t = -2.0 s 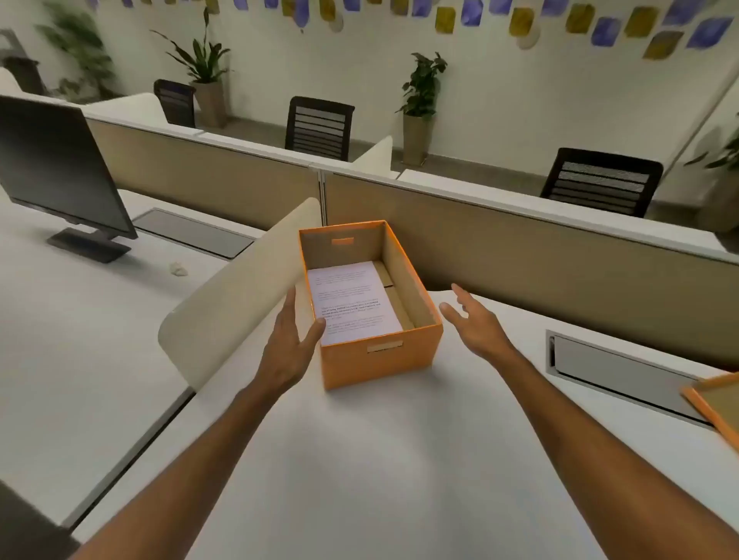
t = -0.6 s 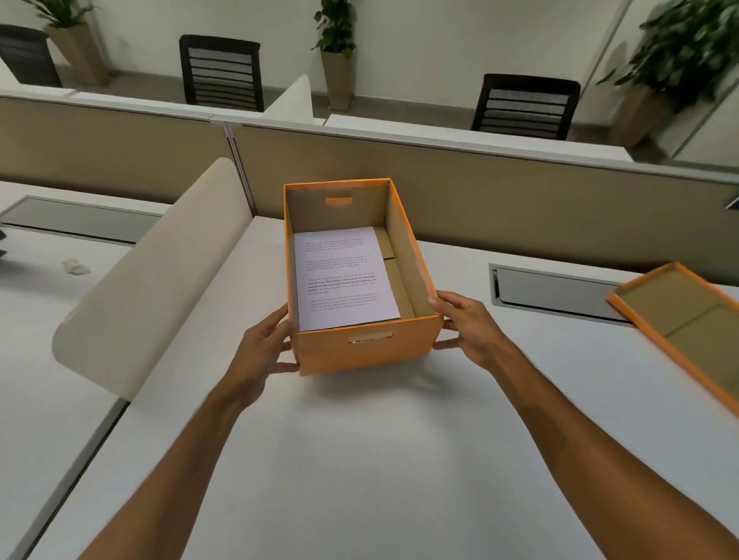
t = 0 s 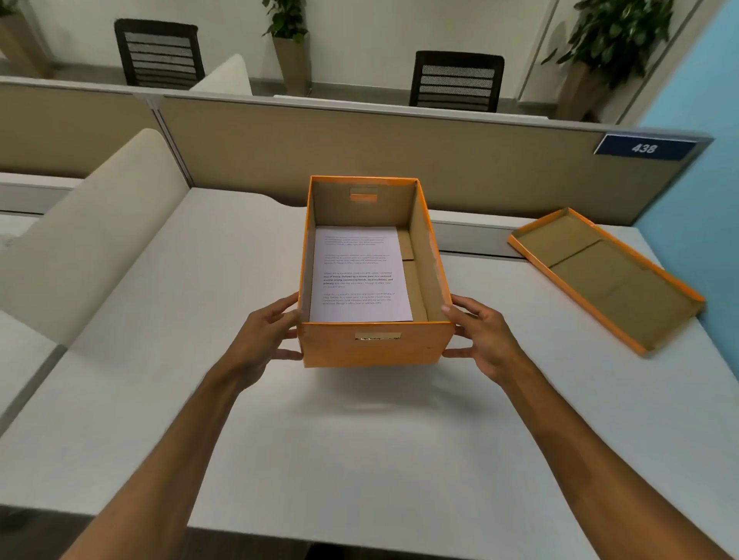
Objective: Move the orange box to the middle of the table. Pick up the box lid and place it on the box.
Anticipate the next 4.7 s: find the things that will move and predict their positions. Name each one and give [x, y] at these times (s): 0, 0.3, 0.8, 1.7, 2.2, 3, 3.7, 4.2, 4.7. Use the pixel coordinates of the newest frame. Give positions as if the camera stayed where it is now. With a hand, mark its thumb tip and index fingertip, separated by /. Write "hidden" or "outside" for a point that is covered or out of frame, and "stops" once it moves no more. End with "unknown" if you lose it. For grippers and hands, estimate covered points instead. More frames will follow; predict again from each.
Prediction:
orange cardboard box: [372, 274] [403, 313] [418, 353] [401, 352] stops
orange box lid: [605, 277] [605, 277] [605, 277] [605, 277] [605, 277] [570, 280] [569, 277] [575, 266] [563, 213]
left hand: [308, 305]/[309, 289] [342, 363]/[342, 343] [355, 421]/[350, 392] [364, 424]/[333, 385] [578, 367]/[553, 329] [627, 316]/[598, 319] [629, 299]/[623, 298] [657, 275]/[642, 277] [715, 228]/[678, 236]
right hand: [444, 306]/[442, 295] [491, 365]/[487, 347] [512, 434]/[510, 409] [529, 443]/[530, 425] [644, 395]/[640, 381] [680, 332]/[685, 332] [682, 317]/[673, 317] [691, 331]/[712, 299] [720, 284]/[731, 271]

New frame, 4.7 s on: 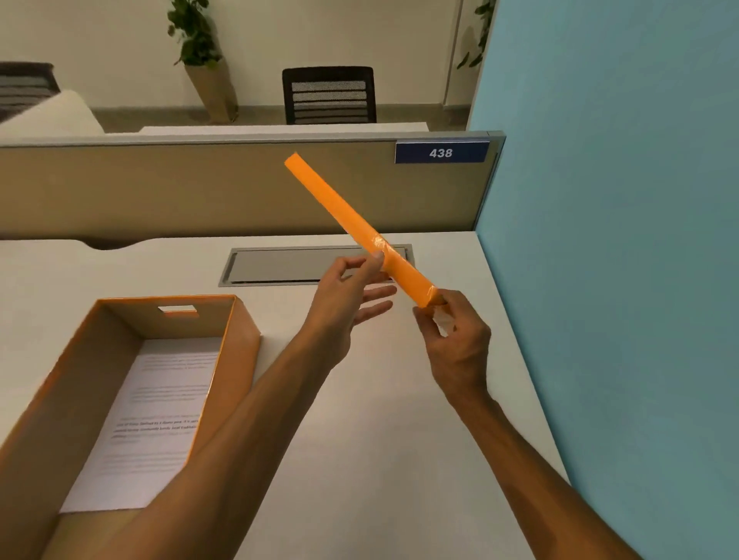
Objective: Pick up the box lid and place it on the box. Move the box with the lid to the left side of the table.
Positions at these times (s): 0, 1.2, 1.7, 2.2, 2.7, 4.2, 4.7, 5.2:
orange cardboard box: [129, 416] [129, 416] [129, 416] [129, 416] [129, 416] [129, 416] [129, 416] outside
orange box lid: [363, 231] [197, 296] [99, 406] [105, 424] [110, 426] [165, 421] [157, 421] [126, 424]
left hand: [379, 252]/[374, 260] [82, 385]/[87, 364] outside outside outside [64, 335]/[78, 341] [39, 370]/[49, 352] outside/[4, 426]
right hand: [413, 311]/[428, 294] [269, 396]/[297, 379] [131, 519]/[169, 488] [139, 539]/[175, 505] [146, 542]/[182, 508] [201, 325]/[232, 302] [208, 349]/[238, 330] [170, 445]/[211, 412]

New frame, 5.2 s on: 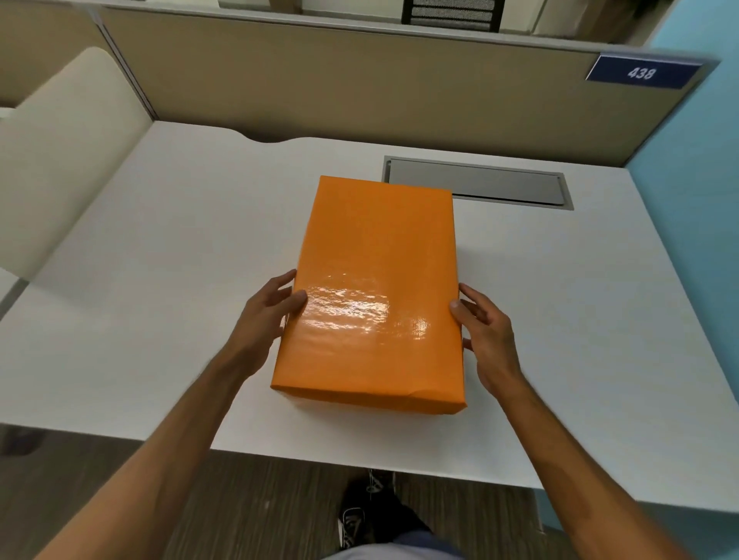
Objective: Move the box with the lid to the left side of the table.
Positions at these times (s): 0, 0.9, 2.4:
orange cardboard box: [369, 404] [338, 356] [113, 222]
orange box lid: [378, 286] [331, 242] [129, 141]
left hand: [304, 288]/[298, 269] [265, 262]/[248, 237] [67, 146]/[70, 141]
right hand: [454, 300]/[461, 284] [399, 250]/[410, 228] [169, 150]/[201, 144]

